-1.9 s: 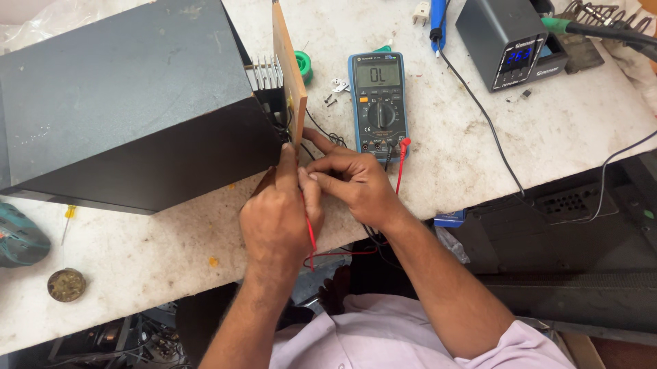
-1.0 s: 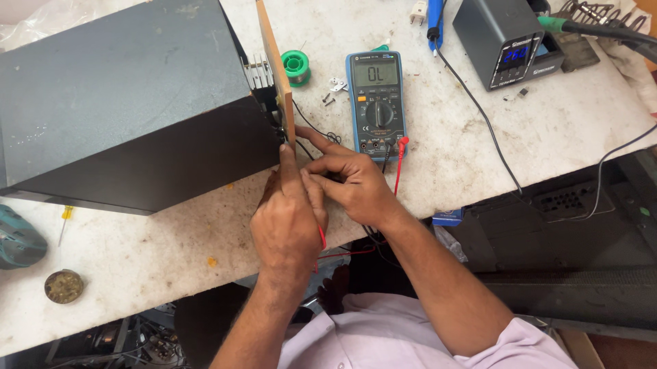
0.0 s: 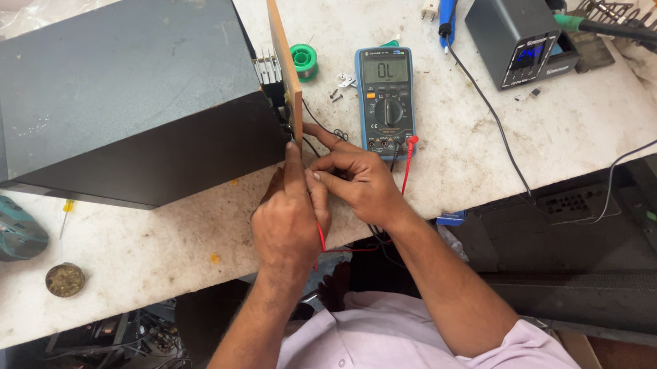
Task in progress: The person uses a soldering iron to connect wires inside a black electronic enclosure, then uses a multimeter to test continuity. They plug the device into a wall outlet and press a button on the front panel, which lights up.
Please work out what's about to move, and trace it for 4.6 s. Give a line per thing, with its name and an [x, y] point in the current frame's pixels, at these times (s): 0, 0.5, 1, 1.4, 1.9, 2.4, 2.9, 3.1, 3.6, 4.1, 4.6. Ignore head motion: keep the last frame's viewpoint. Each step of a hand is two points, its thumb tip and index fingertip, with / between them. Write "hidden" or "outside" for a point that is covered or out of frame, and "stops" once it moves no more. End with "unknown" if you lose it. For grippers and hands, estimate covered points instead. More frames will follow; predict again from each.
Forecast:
wooden back panel: [287, 70] [287, 68] [287, 68] [287, 69] [288, 92] stops
red and black multimeter probes: [318, 227] [318, 228] [315, 225] [318, 224] [302, 228] [247, 311] outside outside [407, 264] [445, 257] outside
black power plug with cord: [337, 174] [337, 175] [338, 175] [338, 175] [347, 203] [568, 287] [515, 318] [500, 326] [463, 347] [412, 328] [339, 316]
left hand: [314, 174]/[287, 145] [312, 175]/[287, 146] [308, 171]/[286, 139] [310, 172]/[286, 142] [317, 236]/[309, 211] [284, 314]/[267, 279] outside outside [404, 291]/[415, 266] [423, 306]/[437, 256] [354, 283]/[359, 269]
right hand: [317, 176]/[307, 174] [315, 176]/[307, 174] [317, 176]/[305, 172] [316, 175]/[307, 173] [329, 193]/[321, 191] [506, 243]/[529, 236] [422, 282]/[419, 272] [401, 283]/[403, 278] [436, 305]/[423, 321] [445, 285]/[438, 285] outside

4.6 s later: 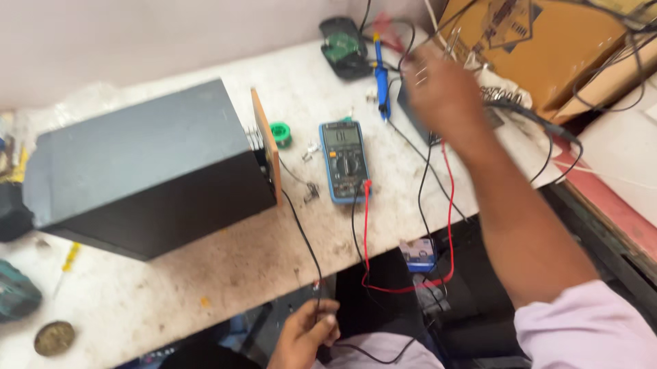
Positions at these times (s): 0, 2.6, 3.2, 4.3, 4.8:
black speaker enclosure: [152, 169] [152, 169] [168, 162] [179, 170] [212, 165]
red and black multimeter probes: [395, 41] [387, 131] stops
black power plug with cord: [323, 343] outside outside outside hidden
left hand: [336, 316]/[340, 304] [212, 282]/[213, 274] [110, 247]/[79, 225] [235, 291]/[136, 273] [343, 289]/[283, 229]
right hand: [408, 71]/[415, 59] outside [272, 130]/[263, 125] [230, 89]/[216, 91] unknown

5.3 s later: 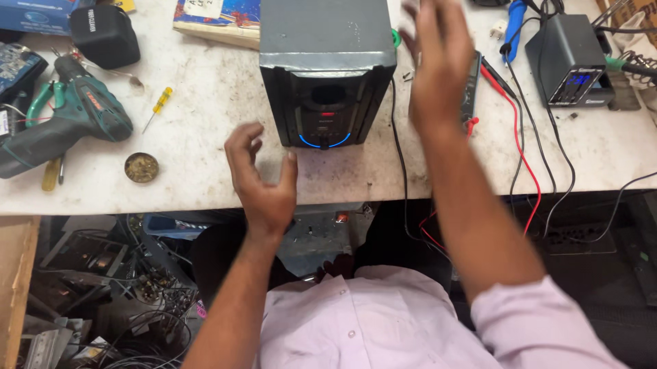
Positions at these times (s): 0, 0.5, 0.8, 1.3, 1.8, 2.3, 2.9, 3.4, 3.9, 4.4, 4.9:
black speaker enclosure: [326, 67] [326, 67] [326, 67] [325, 77] [325, 81] [327, 80] [326, 79] [325, 78] stops
left hand: [292, 157]/[266, 136] [340, 152]/[329, 158] [328, 154]/[322, 157] [268, 126]/[272, 103] [241, 121]/[261, 105] [302, 145]/[272, 105] [311, 138]/[272, 104] [312, 142]/[272, 104] [322, 140]/[273, 108] stops

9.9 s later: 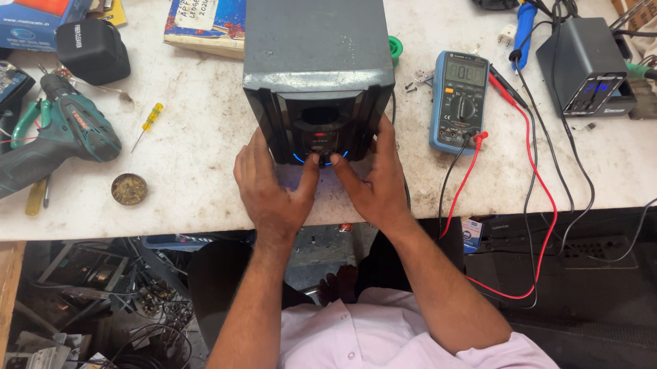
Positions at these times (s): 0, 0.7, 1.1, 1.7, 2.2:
left hand: [316, 158]/[265, 123] [315, 158]/[263, 125] [294, 167]/[258, 145] [326, 167]/[312, 172] [327, 169]/[313, 173]
right hand: [334, 157]/[370, 102] [333, 158]/[371, 103] [338, 162]/[373, 104] [358, 175]/[372, 106] [356, 174]/[373, 105]

